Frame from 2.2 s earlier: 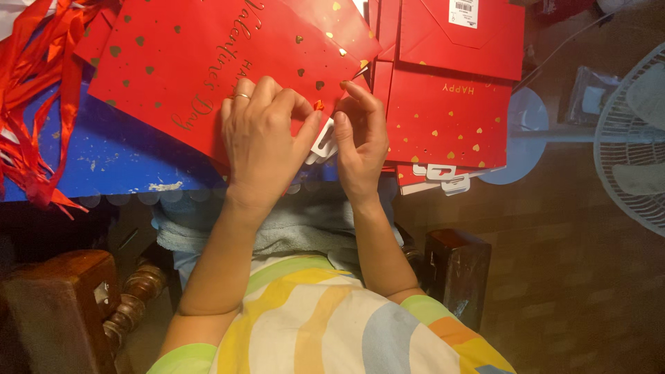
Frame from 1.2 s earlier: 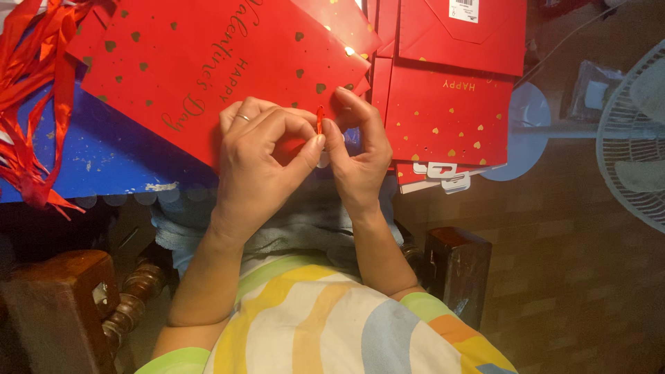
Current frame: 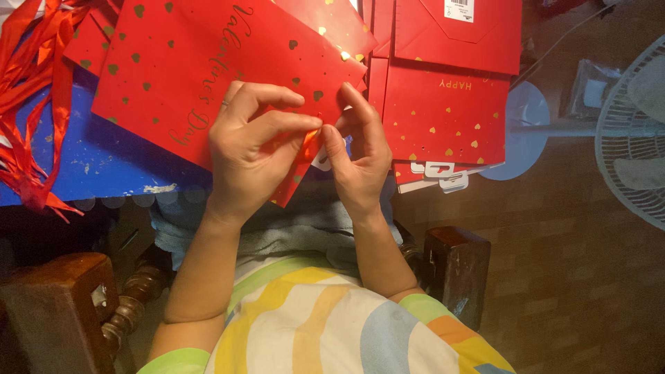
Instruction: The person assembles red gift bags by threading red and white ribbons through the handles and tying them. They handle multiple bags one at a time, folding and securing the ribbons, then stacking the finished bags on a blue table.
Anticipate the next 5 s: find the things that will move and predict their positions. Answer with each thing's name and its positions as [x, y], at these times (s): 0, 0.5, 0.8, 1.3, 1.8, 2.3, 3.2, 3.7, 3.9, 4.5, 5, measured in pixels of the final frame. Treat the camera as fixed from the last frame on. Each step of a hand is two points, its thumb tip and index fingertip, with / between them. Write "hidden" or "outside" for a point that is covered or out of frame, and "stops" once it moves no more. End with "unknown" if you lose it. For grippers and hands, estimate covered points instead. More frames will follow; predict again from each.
red Valentine's Day gift bag: [229, 83] [228, 89] [228, 90] [226, 91] [229, 91] [233, 89] [233, 90] [232, 90] [232, 91] [229, 92] [214, 101]
red satin ribbon handle: [310, 143] [304, 149] [290, 161] [290, 159] [210, 159] [210, 155] [198, 155] [203, 159] [204, 160] [202, 156] [204, 148]
left hand: [305, 131]/[311, 123] [306, 127]/[316, 114] [308, 136]/[311, 126] [308, 124]/[311, 114] [286, 119]/[278, 113] [278, 121]/[271, 114] [267, 118]/[260, 113] [271, 123]/[263, 117] [271, 125]/[263, 120] [267, 115]/[259, 113] [213, 108]/[169, 70]
right hand: [326, 127]/[347, 91] [321, 134]/[347, 90] [324, 133]/[347, 93] [328, 141]/[350, 103] [310, 138]/[319, 112] [291, 131]/[300, 121] [280, 126]/[293, 116] [290, 125]/[294, 104] [290, 128]/[295, 111] [284, 122]/[294, 124] [337, 141]/[324, 100]

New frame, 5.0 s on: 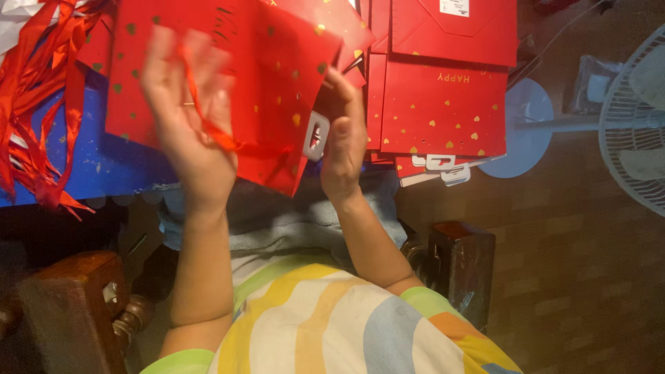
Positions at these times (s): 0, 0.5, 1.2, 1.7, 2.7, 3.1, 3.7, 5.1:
red Valentine's Day gift bag: [220, 83] [204, 118] [204, 118] [186, 111] [173, 65] [171, 62] [172, 47] [165, 73]
red satin ribbon handle: [211, 127] [256, 184] [250, 197] [234, 151] [235, 127] [234, 122] [248, 123] [252, 133]
left hand: [220, 90]/[177, 52] [234, 164]/[208, 132] [279, 160]/[269, 157] [262, 153]/[254, 145] [260, 124]/[254, 125] [257, 123]/[252, 123] [252, 131]/[246, 130] [271, 144]/[261, 111]
right hand: [338, 120]/[325, 84] [329, 142]/[361, 97] [325, 162]/[331, 150] [302, 143]/[316, 116] [288, 136]/[285, 120] [285, 126]/[279, 104] [292, 127]/[288, 111] [290, 139]/[288, 130]

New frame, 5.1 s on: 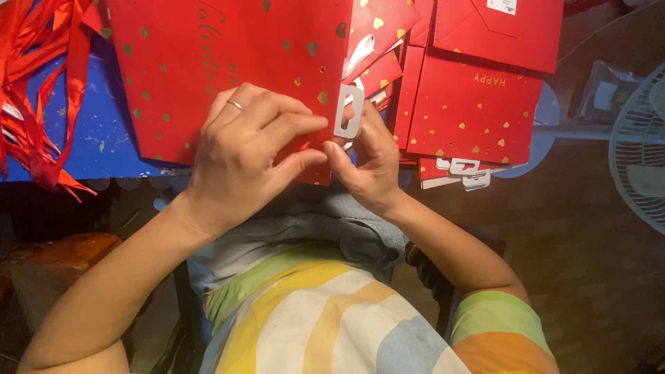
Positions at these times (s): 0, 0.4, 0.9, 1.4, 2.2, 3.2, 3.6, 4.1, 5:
red Valentine's Day gift bag: [231, 81] [231, 83] [224, 88] [224, 89] [225, 89] [221, 97] [206, 123] [117, 135] [169, 141]
red satin ribbon handle: [301, 143] [307, 133] [271, 122] [268, 130] [281, 137] [270, 150] [216, 188] outside hidden
left hand: [318, 155]/[314, 121] [306, 136]/[295, 128] [289, 122]/[282, 117] [287, 134]/[289, 127] [288, 137]/[287, 131] [279, 144]/[271, 140] [256, 148]/[246, 145] unknown
right hand: [328, 145]/[328, 135] [332, 137]/[342, 141] [326, 143]/[321, 126] [311, 151]/[313, 129] [320, 141]/[324, 128] [324, 144]/[325, 138] [283, 150]/[280, 137] outside [265, 233]/[236, 163]

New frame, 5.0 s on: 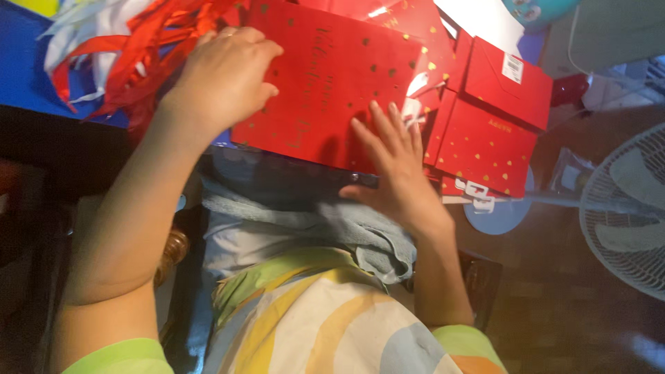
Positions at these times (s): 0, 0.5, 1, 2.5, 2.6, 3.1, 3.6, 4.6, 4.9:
red Valentine's Day gift bag: [327, 88] [400, 131] [417, 116] [416, 86] [416, 87] [415, 91] [409, 91] [411, 89] [404, 89]
red satin ribbon handle: hidden hidden [447, 173] [439, 135] [440, 138] [439, 140] [426, 146] [421, 149] [421, 149]
left hand: [272, 91]/[275, 49] [357, 123]/[369, 100] [426, 140]/[445, 133] [433, 148]/[428, 142] [431, 152]/[426, 146] [444, 148]/[429, 131] [433, 140]/[427, 134] [431, 131]/[426, 125] [431, 134]/[426, 126]
right hand: [347, 188]/[356, 119] [427, 161]/[426, 144] [480, 131]/[474, 116] [433, 141]/[435, 144] [433, 142]/[435, 147] [431, 146]/[434, 150] [427, 145]/[430, 150] [436, 141]/[441, 133] [432, 142]/[432, 139]

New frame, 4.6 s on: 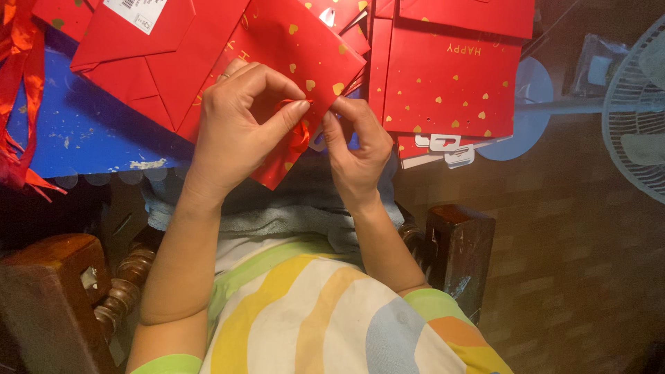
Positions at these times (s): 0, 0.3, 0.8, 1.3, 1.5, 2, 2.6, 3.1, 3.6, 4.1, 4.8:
red Valentine's Day gift bag: [218, 62] [215, 62] [212, 61] [206, 57] [205, 57] [202, 54] [201, 55] [204, 56] [208, 68] [204, 69] [210, 72]
red satin ribbon handle: [299, 133] [299, 133] [295, 129] [296, 129] [295, 121] [291, 123] [295, 125] [297, 129] [261, 90] [263, 80] [240, 87]
left hand: [303, 105]/[293, 98] [304, 109]/[294, 101] [304, 111]/[292, 102] [306, 114]/[292, 103] [304, 111]/[296, 96] [292, 111]/[280, 107] [290, 120]/[283, 116] [292, 126]/[283, 121] [227, 111]/[198, 90] [281, 147]/[268, 143] [273, 136]/[259, 132]
right hand: [324, 113]/[328, 100] [326, 112]/[326, 108] [327, 109]/[330, 109] [329, 105]/[326, 98] [324, 110]/[323, 102] [317, 110]/[311, 107] [319, 105]/[315, 96] [318, 105]/[318, 101] [334, 115]/[322, 103] [310, 147]/[328, 108] [298, 146]/[307, 121]

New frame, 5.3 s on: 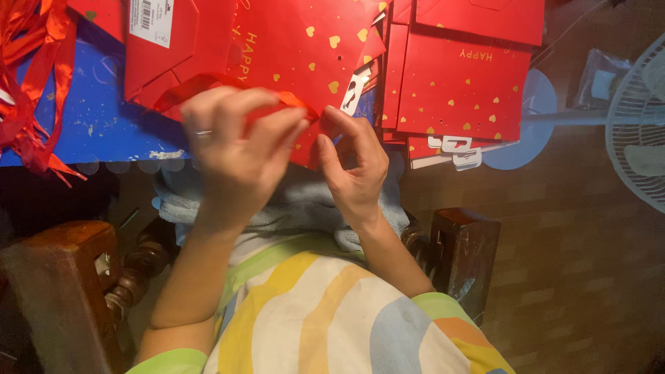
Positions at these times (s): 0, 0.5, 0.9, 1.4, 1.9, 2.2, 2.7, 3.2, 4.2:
red satin ribbon handle: [223, 83] [183, 125] [189, 122] [271, 138] [293, 129] [286, 133] [275, 129] [270, 133] [268, 133]
left hand: [299, 118]/[288, 108] [302, 112]/[294, 110] [317, 124]/[312, 106] [318, 135]/[305, 114] [316, 126]/[305, 113] [314, 129]/[302, 113] [301, 116]/[291, 111] [293, 121]/[283, 117] [298, 122]/[286, 117]
right hand: [321, 138]/[329, 111] [323, 139]/[334, 113] [321, 139]/[332, 111] [320, 139]/[337, 105] [320, 140]/[335, 103] [320, 140]/[335, 104] [327, 132]/[338, 107] [304, 131]/[312, 119] [333, 118]/[336, 108]

